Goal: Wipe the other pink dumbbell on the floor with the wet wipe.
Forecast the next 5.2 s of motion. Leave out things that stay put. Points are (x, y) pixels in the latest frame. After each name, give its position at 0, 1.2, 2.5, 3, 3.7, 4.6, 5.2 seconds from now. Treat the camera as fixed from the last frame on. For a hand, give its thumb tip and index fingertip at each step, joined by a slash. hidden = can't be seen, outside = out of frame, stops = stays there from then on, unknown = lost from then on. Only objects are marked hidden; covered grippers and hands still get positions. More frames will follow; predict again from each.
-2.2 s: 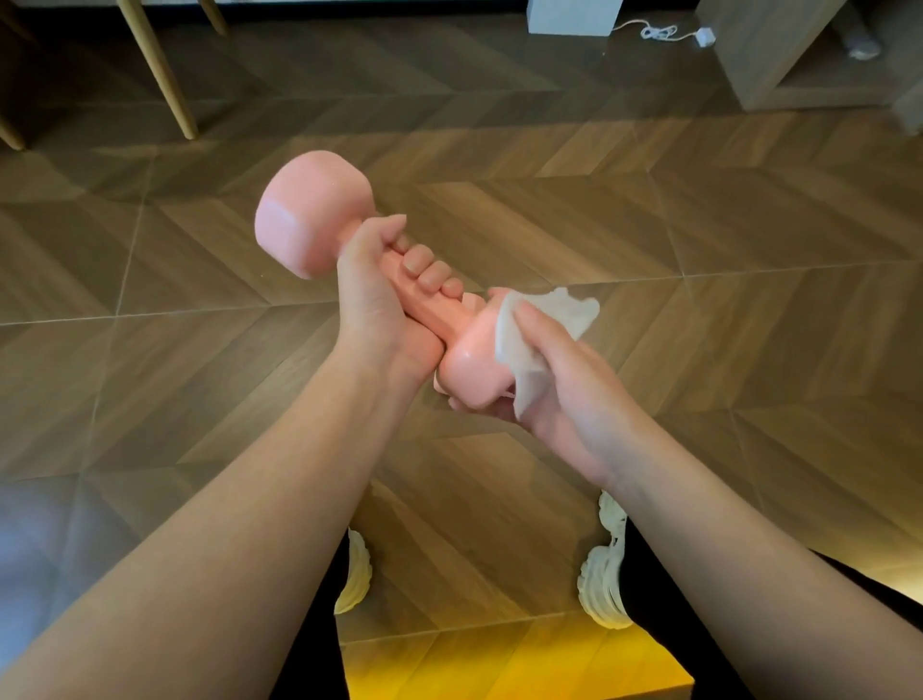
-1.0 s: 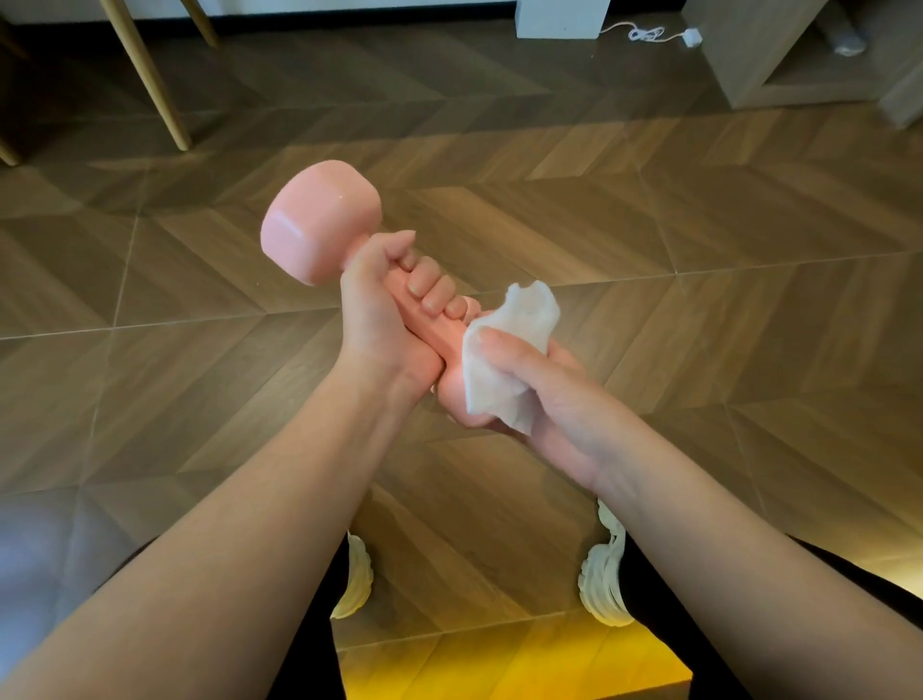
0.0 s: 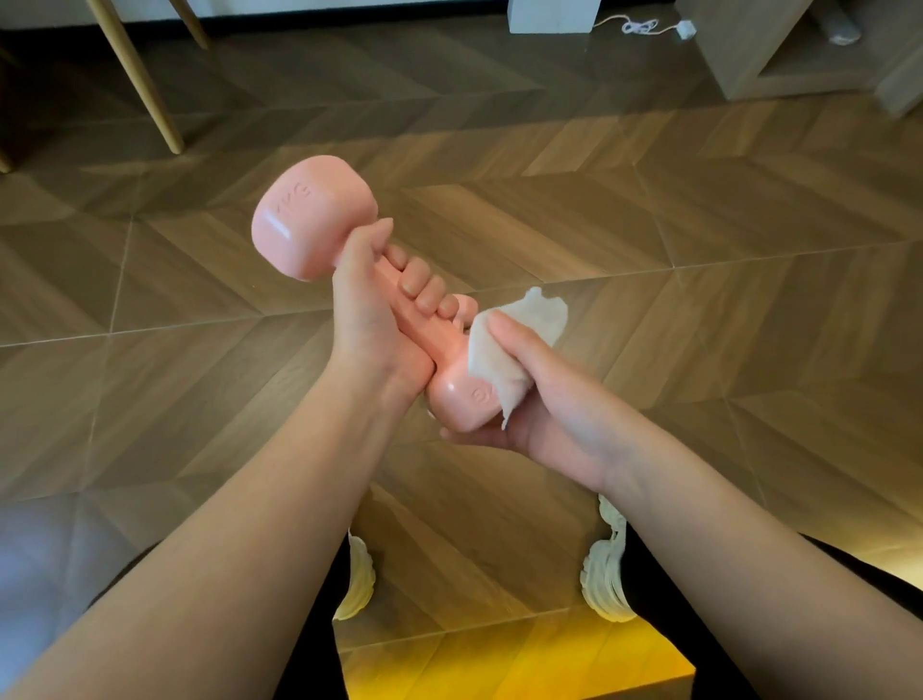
white wet wipe: (512, 346) (519, 339) (543, 343) (536, 346) (531, 353) (552, 335) (512, 350)
right hand: (473, 323)/(445, 330) (480, 332)/(465, 298) (501, 322)/(464, 326) (505, 319)/(477, 306) (486, 336)/(461, 324) (516, 304)/(465, 315) (473, 359)/(480, 299)

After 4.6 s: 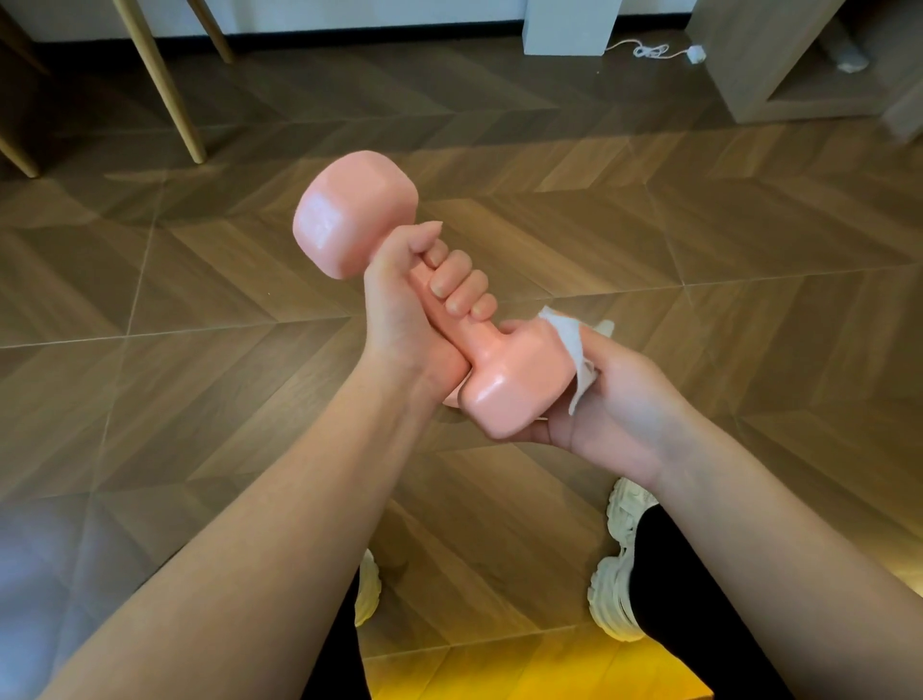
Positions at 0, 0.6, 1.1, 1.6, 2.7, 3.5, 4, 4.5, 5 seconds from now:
pink 1 kg dumbbell: (437, 300) (428, 306) (427, 309) (427, 300) (461, 319) (465, 324) (475, 319) (460, 324) (484, 333)
white wet wipe: (574, 349) (538, 363) (541, 364) (559, 351) (545, 387) (542, 391) (543, 374) (533, 366) (543, 380)
left hand: (443, 233)/(427, 267) (434, 234)/(421, 269) (435, 238)/(418, 274) (431, 226)/(417, 264) (487, 259)/(470, 301) (499, 273)/(468, 295) (505, 265)/(497, 296) (498, 257)/(468, 311) (526, 268)/(492, 315)
right hand: (540, 318)/(488, 328) (502, 370)/(505, 312) (511, 357)/(491, 329) (526, 318)/(464, 352) (520, 370)/(485, 388) (527, 382)/(491, 384) (531, 371)/(513, 348) (516, 363)/(498, 341) (520, 374)/(506, 354)

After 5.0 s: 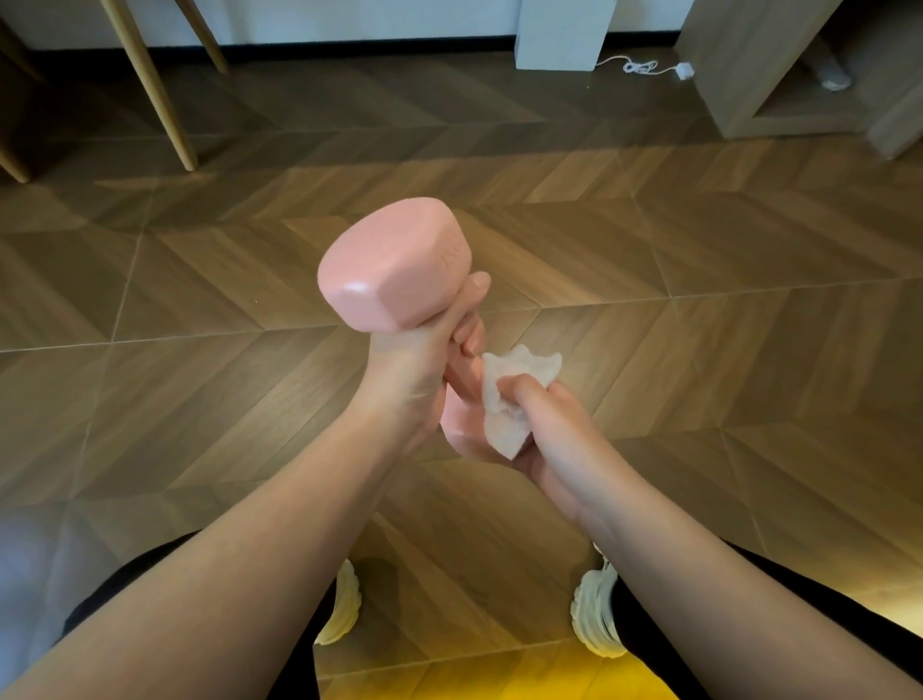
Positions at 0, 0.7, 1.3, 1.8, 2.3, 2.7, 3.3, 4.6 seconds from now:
pink 1 kg dumbbell: (447, 346) (439, 337) (424, 338) (447, 347) (452, 347) (425, 332) (433, 332) (434, 349)
white wet wipe: (513, 393) (512, 399) (500, 390) (514, 375) (518, 376) (513, 372) (514, 382) (505, 414)
left hand: (490, 281)/(453, 328) (483, 275)/(454, 314) (466, 266)/(433, 318) (496, 284)/(464, 330) (510, 295)/(461, 333) (459, 268)/(431, 315) (474, 278)/(439, 312) (487, 300)/(454, 311)
right hand: (491, 386)/(478, 366) (484, 393)/(464, 373) (483, 374)/(473, 355) (493, 369)/(476, 367) (484, 369)/(454, 393) (475, 371)/(467, 392) (474, 376)/(464, 385) (464, 405)/(456, 398)

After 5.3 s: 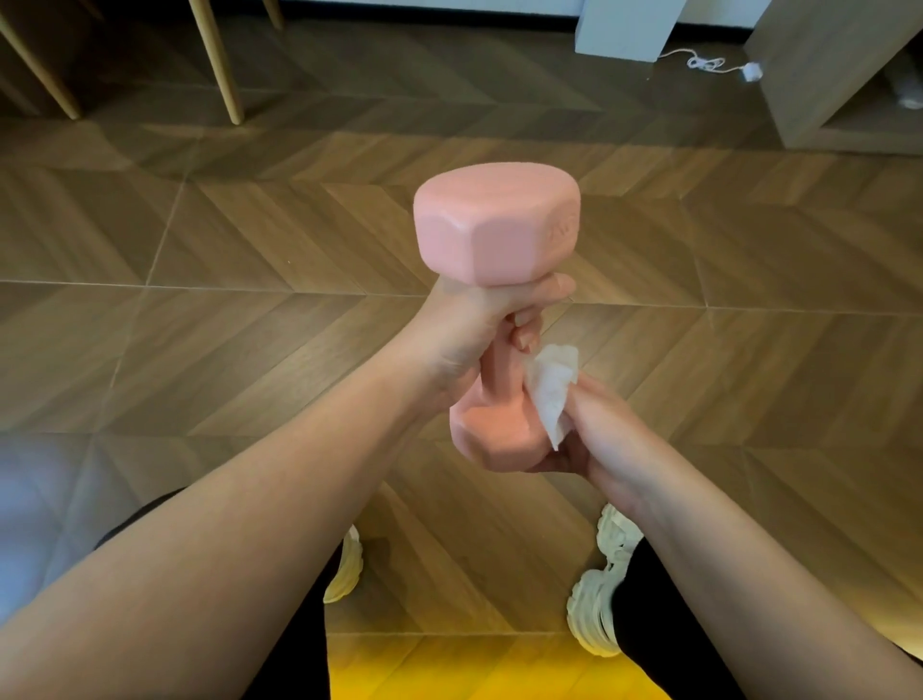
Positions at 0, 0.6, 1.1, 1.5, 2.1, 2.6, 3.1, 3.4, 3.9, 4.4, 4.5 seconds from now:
pink 1 kg dumbbell: (500, 329) (473, 311) (487, 313) (493, 316) (512, 335) (490, 329) (504, 338) (512, 341) (506, 329) (518, 347) (522, 348)
left hand: (565, 298)/(525, 316) (531, 240)/(506, 280) (550, 242)/(515, 273) (557, 249)/(514, 283) (586, 279)/(540, 317) (552, 265)/(513, 296) (572, 290)/(528, 310) (585, 294)/(553, 323) (577, 282)/(533, 304) (594, 310)/(548, 324) (601, 314)/(562, 329)
right hand: (519, 382)/(500, 383) (502, 363)/(494, 359) (516, 366)/(500, 354) (526, 384)/(502, 372) (519, 384)/(492, 396) (504, 390)/(483, 388) (504, 391)/(492, 401) (502, 377)/(493, 390) (516, 392)/(492, 385) (513, 358)/(496, 386) (518, 357)/(496, 384)

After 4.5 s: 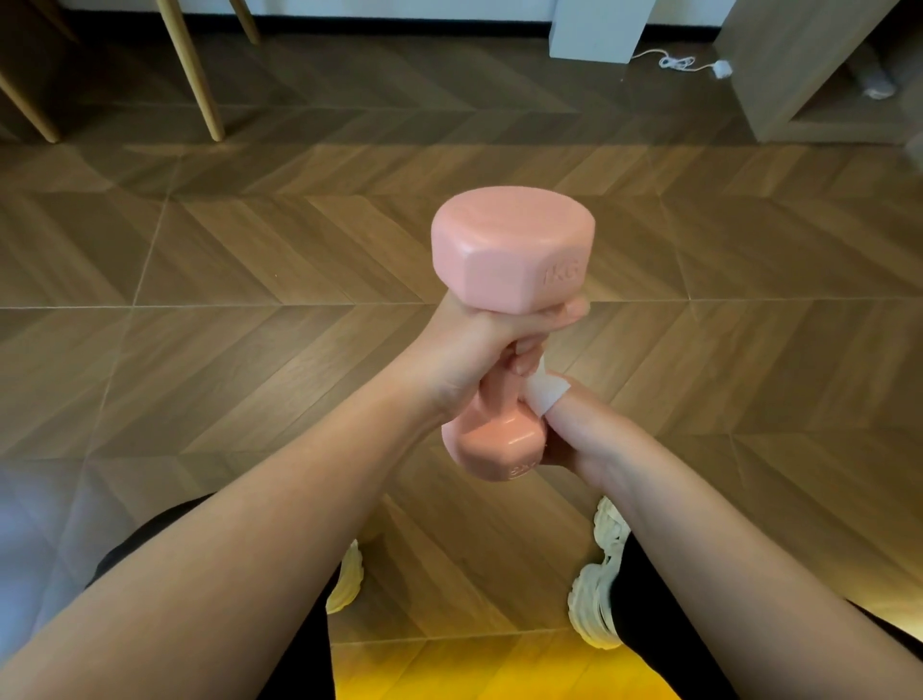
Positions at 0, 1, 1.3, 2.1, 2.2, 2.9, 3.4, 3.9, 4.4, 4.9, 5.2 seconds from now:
pink 1 kg dumbbell: (503, 349) (478, 324) (492, 332) (478, 333) (483, 337) (548, 309) (611, 299) (620, 312) (618, 308) (574, 310) (586, 311)
white wet wipe: (545, 388) (546, 387) (546, 382) (516, 379) (510, 374) (525, 356) (645, 249) (647, 289) (640, 291) (603, 298) (604, 276)
left hand: (576, 313)/(540, 329) (540, 276)/(502, 296) (554, 287)/(511, 308) (529, 282)/(495, 296) (534, 283)/(499, 295) (538, 273)/(539, 289) (557, 337)/(564, 344) (547, 337)/(541, 326) (553, 329)/(538, 310) (520, 324)/(503, 308) (529, 327)/(509, 312)
right hand: (503, 358)/(483, 386) (491, 359)/(467, 367) (502, 376)/(485, 390) (528, 346)/(506, 374) (505, 374)/(507, 366) (507, 356)/(497, 338) (614, 262)/(616, 241) (635, 259)/(625, 249) (638, 267)/(603, 267) (603, 327)/(593, 288) (623, 281)/(589, 264)

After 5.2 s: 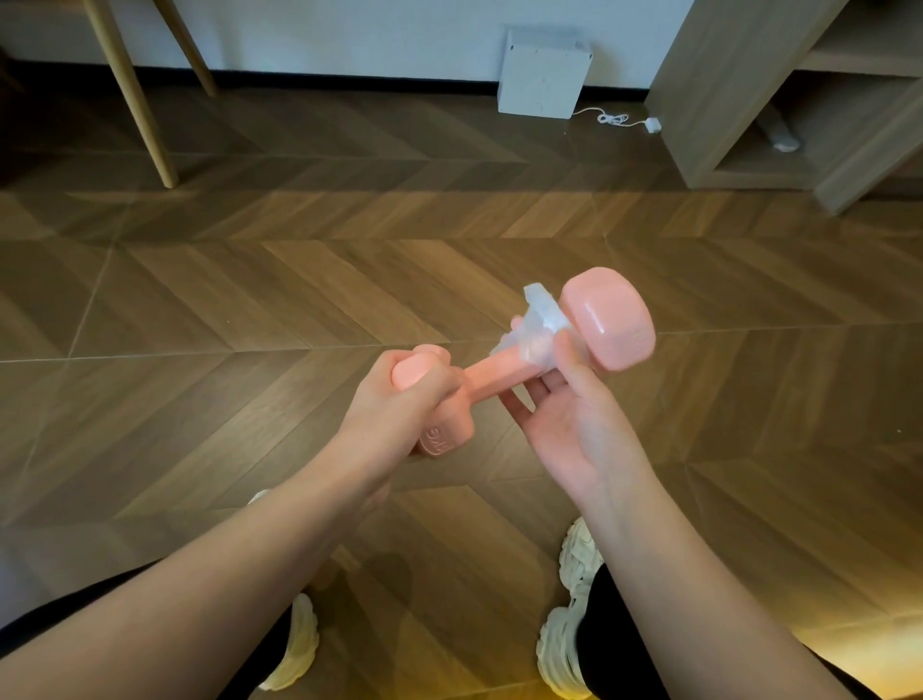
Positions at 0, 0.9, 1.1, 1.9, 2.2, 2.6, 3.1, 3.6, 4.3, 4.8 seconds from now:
pink 1 kg dumbbell: (519, 361) (561, 383) (569, 376) (595, 375) (597, 369) (595, 372) (597, 370) (588, 383) (584, 395) (578, 399)
white wet wipe: (535, 326) (549, 379) (560, 382) (617, 359) (620, 352) (613, 353) (614, 350) (599, 372) (587, 387) (570, 389)
left hand: (462, 380)/(449, 362) (511, 388)/(479, 367) (508, 388)/(481, 360) (526, 402)/(499, 332) (526, 424)/(498, 323) (526, 407)/(502, 323) (522, 382)/(510, 327) (527, 394)/(504, 362) (533, 411)/(501, 361) (520, 399)/(499, 373)
right hand: (550, 332)/(523, 313) (509, 353)/(501, 352) (486, 350)/(488, 357) (591, 322)/(603, 316) (599, 313)/(601, 305) (594, 318)/(598, 307) (595, 314)/(594, 301) (584, 331)/(573, 327) (563, 350)/(563, 353) (551, 362)/(558, 368)

